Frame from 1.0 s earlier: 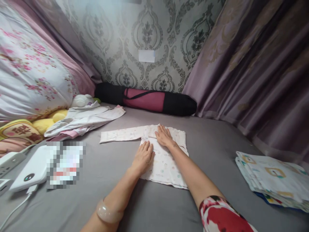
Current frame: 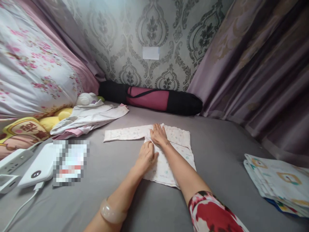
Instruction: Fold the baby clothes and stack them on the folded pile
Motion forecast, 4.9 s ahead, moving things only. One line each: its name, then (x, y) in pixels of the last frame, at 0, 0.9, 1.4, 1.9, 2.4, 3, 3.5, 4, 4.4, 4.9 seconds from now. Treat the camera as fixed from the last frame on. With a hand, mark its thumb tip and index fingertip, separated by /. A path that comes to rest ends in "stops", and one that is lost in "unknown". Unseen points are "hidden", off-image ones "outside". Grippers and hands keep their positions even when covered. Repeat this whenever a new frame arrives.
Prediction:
left hand: (156, 153)/(156, 149) (138, 138)/(138, 138) (138, 138)/(138, 138) (128, 135)/(129, 135) (113, 136)/(104, 136) unknown
right hand: (151, 129)/(154, 125) (155, 129)/(160, 125) (166, 131)/(172, 127) (178, 131)/(184, 129) (177, 132)/(182, 128) (149, 133)/(150, 130) (145, 139)/(149, 128) unknown

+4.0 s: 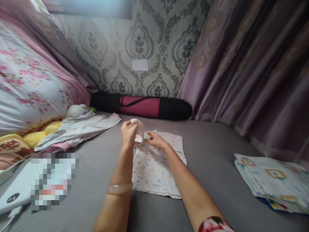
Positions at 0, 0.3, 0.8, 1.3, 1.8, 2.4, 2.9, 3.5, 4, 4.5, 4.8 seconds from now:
left hand: (138, 123)/(134, 120) (153, 123)/(152, 120) (140, 139)/(142, 131) (146, 141)/(145, 133) (151, 139)/(151, 132) (154, 140)/(149, 134) (152, 139)/(144, 134) (143, 142)/(142, 136) (156, 165)/(152, 154) stops

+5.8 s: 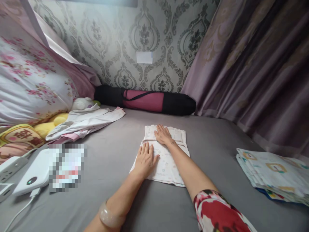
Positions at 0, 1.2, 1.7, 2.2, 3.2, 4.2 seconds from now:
left hand: (157, 156)/(151, 146) (143, 151)/(144, 148) (151, 153)/(151, 147) (153, 154)/(151, 147) (159, 184)/(160, 161) (149, 168)/(148, 168)
right hand: (155, 131)/(157, 126) (140, 133)/(143, 127) (169, 132)/(172, 127) (174, 136)/(176, 130) (171, 187)/(161, 176) (181, 184)/(180, 181)

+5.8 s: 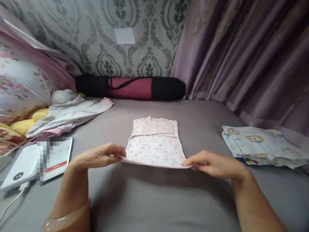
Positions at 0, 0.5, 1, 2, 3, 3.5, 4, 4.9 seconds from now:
white patterned baby shirt: (155, 144) (155, 135) (155, 129) stops
left hand: (123, 158)/(125, 161) (132, 129)/(130, 130) (135, 118)/(136, 117) (136, 119)/(133, 118) (153, 128)/(152, 122) (148, 125)/(147, 121) (152, 127)/(151, 122) (148, 125)/(143, 119)
right hand: (192, 165)/(182, 168) (180, 130)/(177, 131) (179, 123)/(175, 119) (177, 122)/(178, 123) (157, 129)/(155, 122) (151, 130)/(150, 123) (154, 128)/(154, 121) (160, 126)/(163, 119)

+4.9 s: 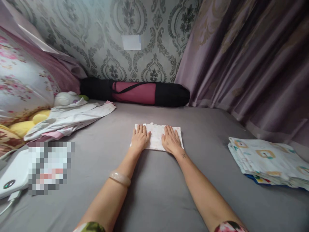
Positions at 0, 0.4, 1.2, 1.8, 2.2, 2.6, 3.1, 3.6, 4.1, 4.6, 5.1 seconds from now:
left hand: (150, 132)/(145, 126) (148, 131)/(143, 125) (143, 131)/(140, 127) (139, 128)/(139, 125) (138, 128)/(139, 125) (137, 129)/(138, 125) (136, 130)/(138, 125) (133, 129)/(137, 124) (131, 129)/(134, 123) (129, 127)/(132, 122) (136, 127)/(139, 122)
right hand: (163, 134)/(165, 126) (166, 133)/(170, 127) (172, 134)/(178, 129) (168, 134)/(172, 128) (162, 133)/(165, 125) (159, 133)/(162, 126) (152, 134)/(156, 127) (145, 135)/(149, 127) (140, 133)/(144, 126) (132, 135)/(136, 126) (147, 131)/(149, 124)

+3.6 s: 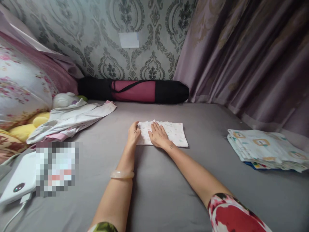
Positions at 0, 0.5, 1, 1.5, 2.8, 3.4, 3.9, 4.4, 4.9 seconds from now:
white patterned baby shirt: (160, 133) (161, 133) (162, 134) (160, 134) (161, 134) (160, 134) (161, 134) (161, 134) (167, 133)
left hand: (137, 127)/(140, 122) (135, 127)/(137, 121) (133, 125)/(135, 120) (140, 124)/(142, 120) (153, 129)/(149, 123) (148, 126)/(147, 126) (146, 126)/(146, 123) (146, 125)/(148, 121) (147, 124)/(148, 125)
right hand: (149, 132)/(152, 124) (144, 130)/(147, 123) (137, 132)/(139, 124) (151, 128)/(152, 121) (170, 128)/(175, 122) (175, 127)/(177, 124) (180, 126)/(177, 126) (180, 126)/(178, 123) (189, 125)/(184, 122)

